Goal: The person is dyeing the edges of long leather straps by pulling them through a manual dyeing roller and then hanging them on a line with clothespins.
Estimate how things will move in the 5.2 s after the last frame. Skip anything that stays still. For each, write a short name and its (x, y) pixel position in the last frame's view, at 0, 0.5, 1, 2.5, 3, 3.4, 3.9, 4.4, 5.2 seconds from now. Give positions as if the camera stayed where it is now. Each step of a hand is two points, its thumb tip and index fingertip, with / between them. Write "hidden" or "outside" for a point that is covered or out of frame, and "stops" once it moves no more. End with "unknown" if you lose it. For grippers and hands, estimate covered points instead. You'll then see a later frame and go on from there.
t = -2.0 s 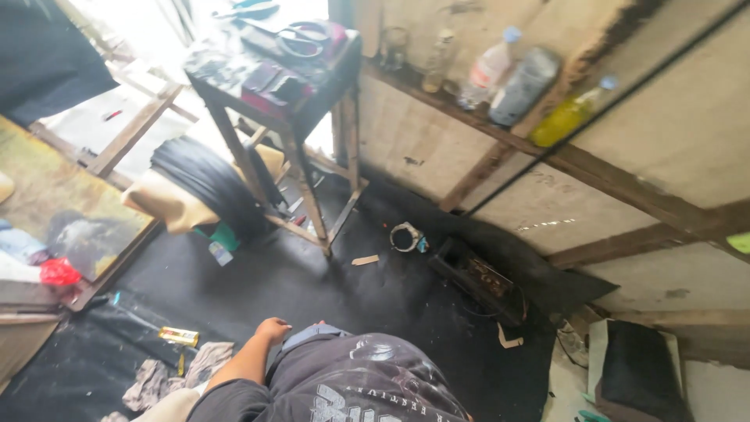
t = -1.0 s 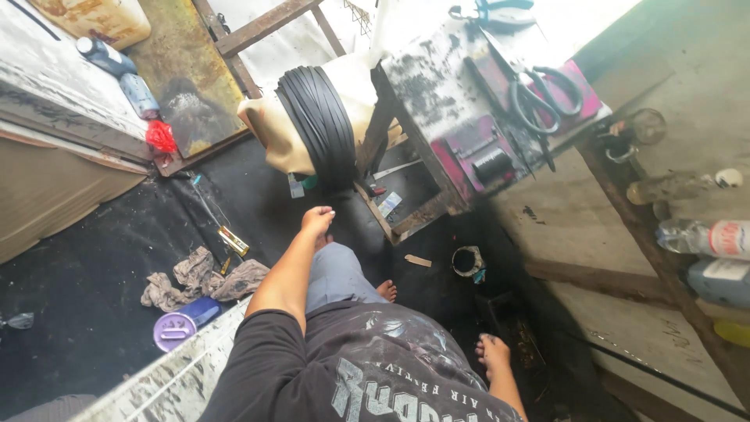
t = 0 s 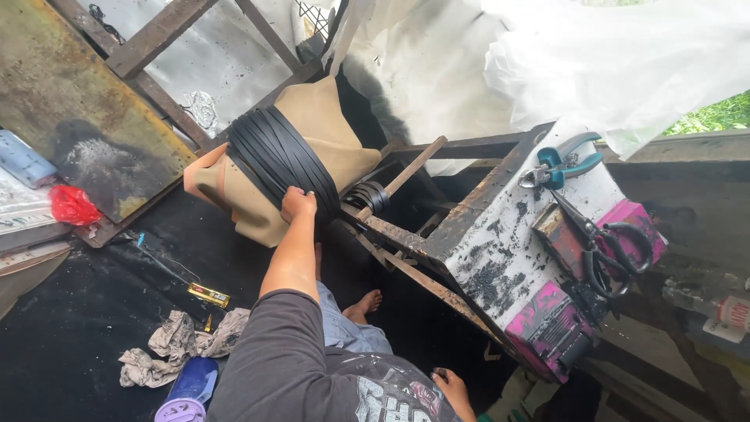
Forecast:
long black leather strap: (302, 190) (317, 220) (325, 249) (576, 357) (581, 364) (636, 419) (627, 397) (616, 369) (567, 323)
left hand: (309, 192)/(304, 194) (318, 219)/(319, 213) (328, 249)/(329, 240) (517, 239)/(505, 236) outside (613, 415)/(636, 398) (593, 364)/(591, 351) (571, 329)/(592, 331) (535, 278)/(550, 284)
right hand: (433, 374)/(434, 370) (393, 329)/(388, 314) (373, 318)/(366, 314) outside outside outside outside outside (599, 375)/(598, 376)

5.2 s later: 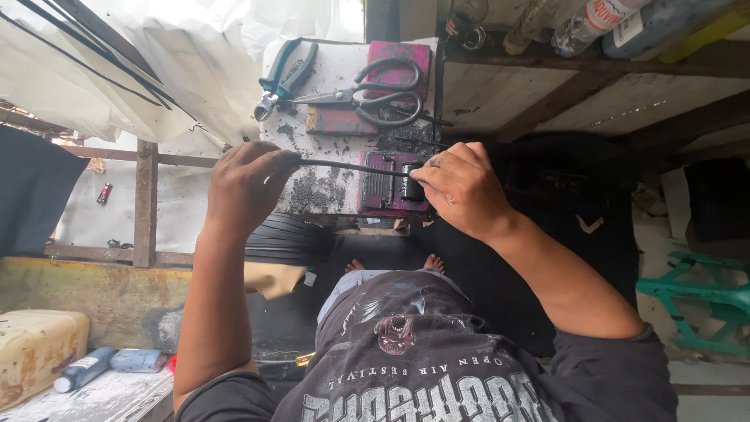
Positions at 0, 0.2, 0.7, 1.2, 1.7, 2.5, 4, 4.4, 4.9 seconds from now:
long black leather strap: (346, 166) (349, 171) (350, 169) (343, 166) (374, 171) (438, 173) (362, 170) (390, 172) (442, 174)
left hand: (292, 160)/(296, 156) (294, 162)/(295, 159) (291, 158)/(291, 158) (284, 159)/(286, 158) (316, 165)/(317, 166) (393, 172)/(395, 173) (313, 171)/(312, 165) (337, 171)/(340, 169) (386, 172)/(392, 173)
right hand: (422, 176)/(418, 177) (421, 178)/(416, 180) (422, 176)/(414, 177) (413, 171)/(405, 173) (443, 174)/(433, 175) (522, 176)/(511, 177) (428, 171)/(416, 171) (457, 171)/(442, 172) (512, 177)/(496, 177)

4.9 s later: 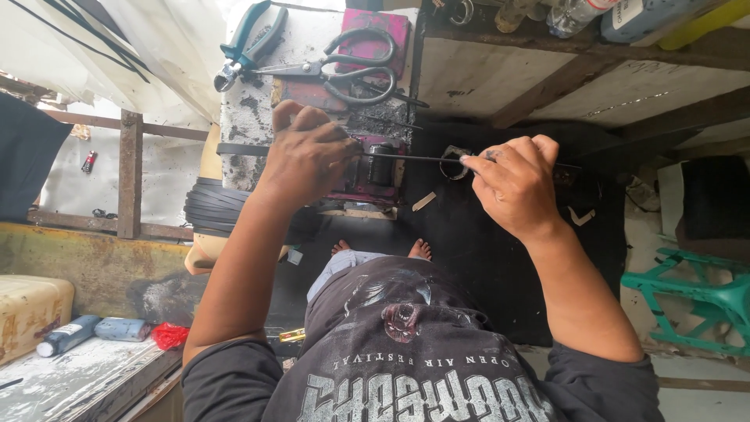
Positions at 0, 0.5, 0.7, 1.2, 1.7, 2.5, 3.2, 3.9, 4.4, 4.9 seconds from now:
long black leather strap: (410, 157) (431, 163) (416, 166) (337, 158) (332, 159) (417, 169) (430, 183) (333, 162) (338, 166) (391, 172)
left hand: (352, 151)/(357, 153) (381, 161)/(383, 158) (385, 166)/(390, 162) (280, 157)/(279, 147) (274, 151)/(274, 147) (354, 164)/(357, 166) (384, 176)/(390, 169) (269, 161)/(267, 153) (273, 157)/(273, 157) (318, 165)/(322, 168)
right hand: (483, 163)/(466, 163) (496, 167)/(483, 162) (455, 168)/(441, 163) (419, 162)/(402, 159) (409, 166)/(390, 164) (497, 178)/(476, 176) (485, 182)/(464, 177) (422, 169)/(401, 167) (423, 173)/(401, 172) (477, 180)/(455, 179)

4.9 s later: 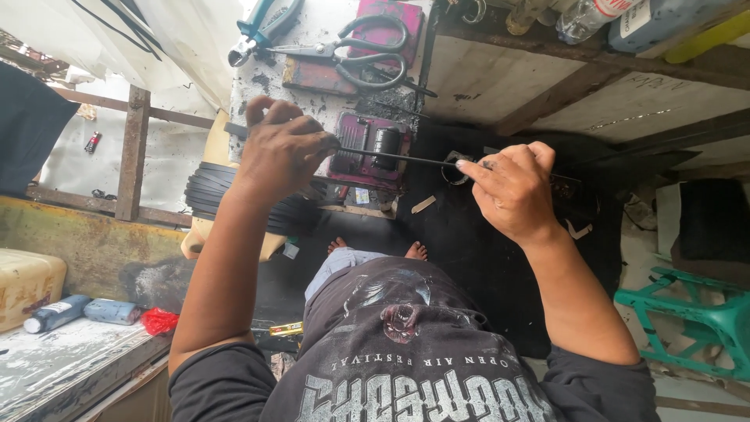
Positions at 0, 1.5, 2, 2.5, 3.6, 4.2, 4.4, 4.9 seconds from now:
long black leather strap: (398, 157) (409, 161) (351, 145) (372, 151) (459, 170) (446, 167) (403, 159) (343, 138)
left hand: (327, 146)/(331, 149) (353, 154)/(360, 144) (280, 134)/(279, 129) (299, 138)/(302, 138) (387, 154)/(390, 152) (395, 157)/(401, 149) (333, 154)/(337, 138) (267, 130)/(267, 124)
right hand: (482, 171)/(461, 168) (469, 169)/(454, 164) (435, 159)/(417, 154) (456, 160)/(435, 156) (535, 173)/(519, 170) (488, 171)/(470, 166) (481, 167)/(463, 164) (435, 148)/(413, 143)

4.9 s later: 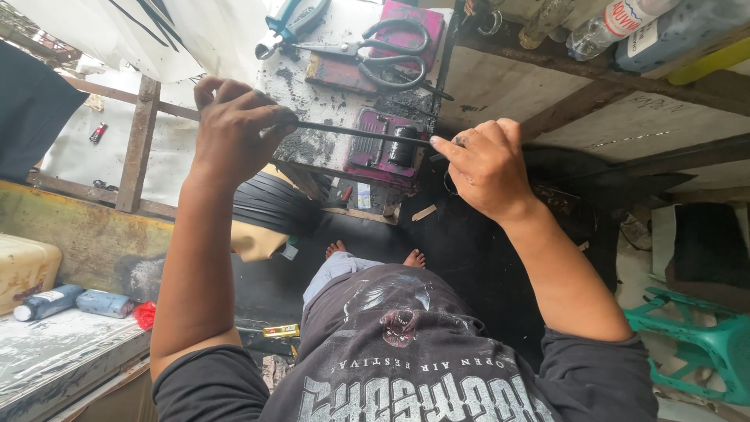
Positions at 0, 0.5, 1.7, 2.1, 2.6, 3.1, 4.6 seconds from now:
long black leather strap: (366, 134) (362, 136) (473, 161) (485, 172) (466, 161) (386, 130) (477, 151)
left hand: (291, 122)/(292, 116) (290, 120)/(295, 117) (395, 146)/(401, 145) (410, 147)/(418, 141) (407, 142)/(410, 134) (304, 115)/(305, 109) (393, 137)/(400, 134)
right hand: (454, 149)/(434, 142) (447, 152)/(427, 147) (552, 178)/(532, 174) (548, 178)/(531, 173) (512, 168)/(498, 160) (479, 151)/(462, 144) (559, 174)/(542, 168)

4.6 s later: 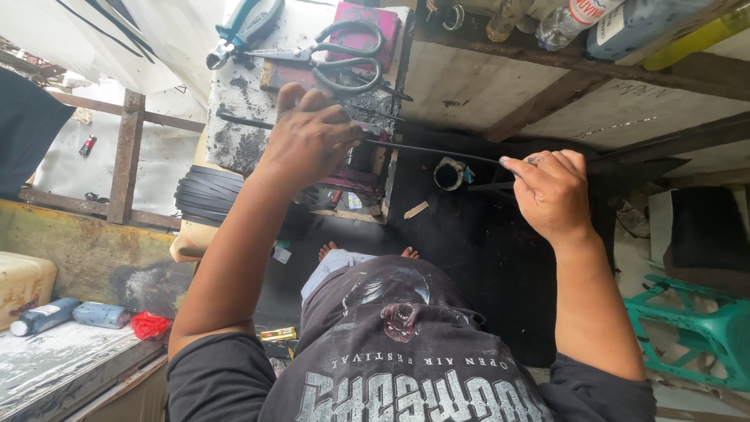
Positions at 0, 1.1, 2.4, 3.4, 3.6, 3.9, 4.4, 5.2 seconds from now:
long black leather strap: (436, 151) (421, 153) (346, 138) (430, 154) (427, 151) (438, 155) (480, 164) (353, 130)
left hand: (349, 141)/(355, 138) (355, 140)/(358, 133) (253, 128)/(248, 131) (337, 140)/(333, 140) (323, 136)/(321, 137) (336, 139)/(335, 142) (377, 137)/(375, 148) (234, 106)/(239, 107)
right hand: (523, 170)/(505, 165) (482, 158)/(465, 152) (443, 147)/(422, 145) (527, 170)/(507, 169) (528, 171)/(508, 170) (542, 176)/(522, 174) (584, 190)/(562, 183) (457, 155)/(437, 149)

